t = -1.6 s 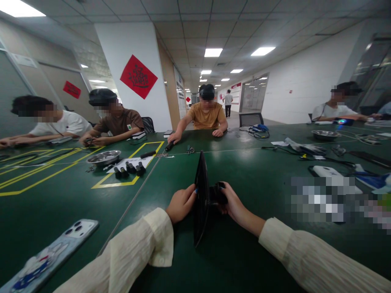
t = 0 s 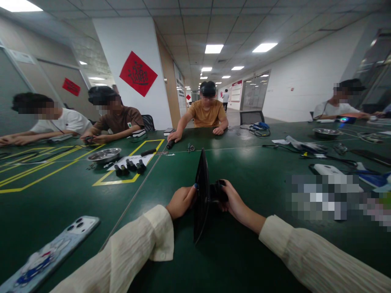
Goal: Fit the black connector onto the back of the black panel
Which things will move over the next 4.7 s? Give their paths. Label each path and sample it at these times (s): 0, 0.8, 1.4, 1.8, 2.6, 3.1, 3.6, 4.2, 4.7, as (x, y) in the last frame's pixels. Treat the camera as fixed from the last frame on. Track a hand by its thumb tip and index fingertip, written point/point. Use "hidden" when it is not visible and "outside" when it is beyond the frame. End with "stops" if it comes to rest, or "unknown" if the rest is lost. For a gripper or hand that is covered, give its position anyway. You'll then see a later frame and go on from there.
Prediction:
left hand: (196, 187)/(195, 202) (197, 189)/(196, 199) (198, 189)/(198, 194) (197, 189)/(199, 192) (195, 188)/(198, 189) (196, 188)/(197, 195) stops

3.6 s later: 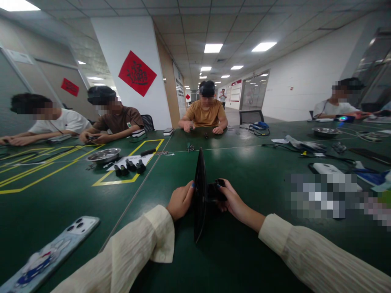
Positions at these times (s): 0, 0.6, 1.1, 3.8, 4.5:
glossy black panel: (200, 195) (200, 195) (200, 195) (199, 205) (192, 211)
black connector with metal hinge: (216, 191) (216, 191) (217, 190) (218, 182) (201, 186)
left hand: (194, 187)/(197, 193) (196, 188)/(196, 196) (196, 186)/(198, 193) (185, 192)/(184, 188) (171, 173)/(168, 183)
right hand: (218, 186)/(215, 183) (217, 186)/(215, 183) (218, 186)/(216, 183) (212, 190)/(213, 169) (197, 196)/(193, 172)

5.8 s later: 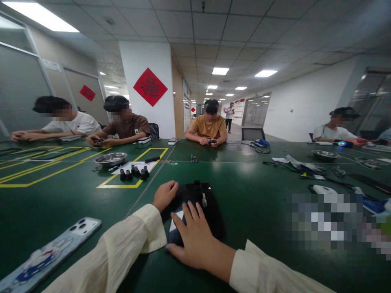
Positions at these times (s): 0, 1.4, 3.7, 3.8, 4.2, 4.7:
glossy black panel: (194, 212) (239, 183) (271, 181) stops
black connector with metal hinge: (199, 194) (242, 172) hidden hidden (222, 178) (176, 217)
left hand: (178, 184)/(177, 192) (179, 186)/(175, 196) (184, 191)/(178, 200) (184, 190)/(177, 200) (180, 187)/(176, 196) (178, 186)/(177, 193)
right hand: (167, 250)/(173, 216) (226, 190)/(224, 182) unknown

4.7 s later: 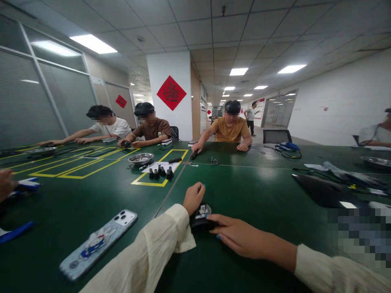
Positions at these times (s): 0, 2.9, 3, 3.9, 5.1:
glossy black panel: (327, 192) hidden (309, 182) (241, 227) (243, 240)

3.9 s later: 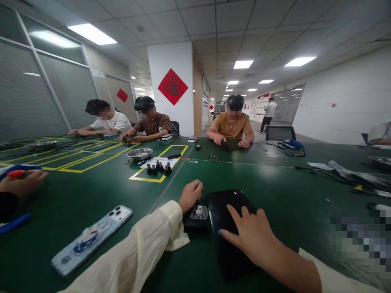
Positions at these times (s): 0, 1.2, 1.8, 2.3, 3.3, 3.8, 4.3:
glossy black panel: (235, 228) (238, 240) stops
black connector with metal hinge: (198, 216) (198, 216) (198, 216) (198, 216) (194, 217) (217, 199) (247, 205)
left hand: (202, 185)/(201, 191) (202, 187)/(201, 194) (203, 187)/(202, 194) (206, 187)/(204, 194) (200, 181)/(200, 186) (195, 180)/(195, 185) (199, 182)/(199, 188)
right hand: (221, 228)/(228, 207) (326, 192)/(328, 198) (284, 188)/(288, 194) (250, 198)/(256, 203) (195, 236)/(195, 218) (223, 193)/(215, 193) (259, 203)/(252, 186)

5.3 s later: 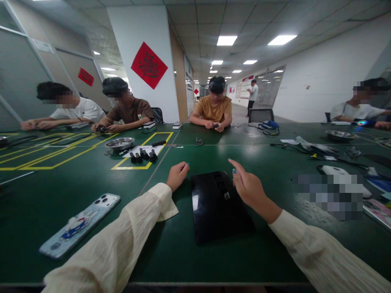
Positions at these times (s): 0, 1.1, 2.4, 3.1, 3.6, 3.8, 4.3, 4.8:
glossy black panel: (219, 207) (219, 207) (217, 206) (219, 191) (224, 183) (223, 182) (223, 182) (217, 182)
black connector with metal hinge: (222, 187) (222, 187) (223, 182) (230, 179) (240, 186) (239, 184) (239, 182) (232, 179)
left hand: (188, 166)/(188, 173) (189, 165)/(189, 172) (191, 169)/(193, 180) (188, 165)/(188, 170) (207, 176)/(207, 184) (211, 178)/(211, 183) stops
right hand: (234, 174)/(230, 165) (236, 170)/(237, 177) (219, 183)/(224, 165) (241, 169)/(233, 161) (240, 176)/(236, 170) (239, 177)/(236, 170) (239, 177)/(235, 170) (234, 177)/(234, 169)

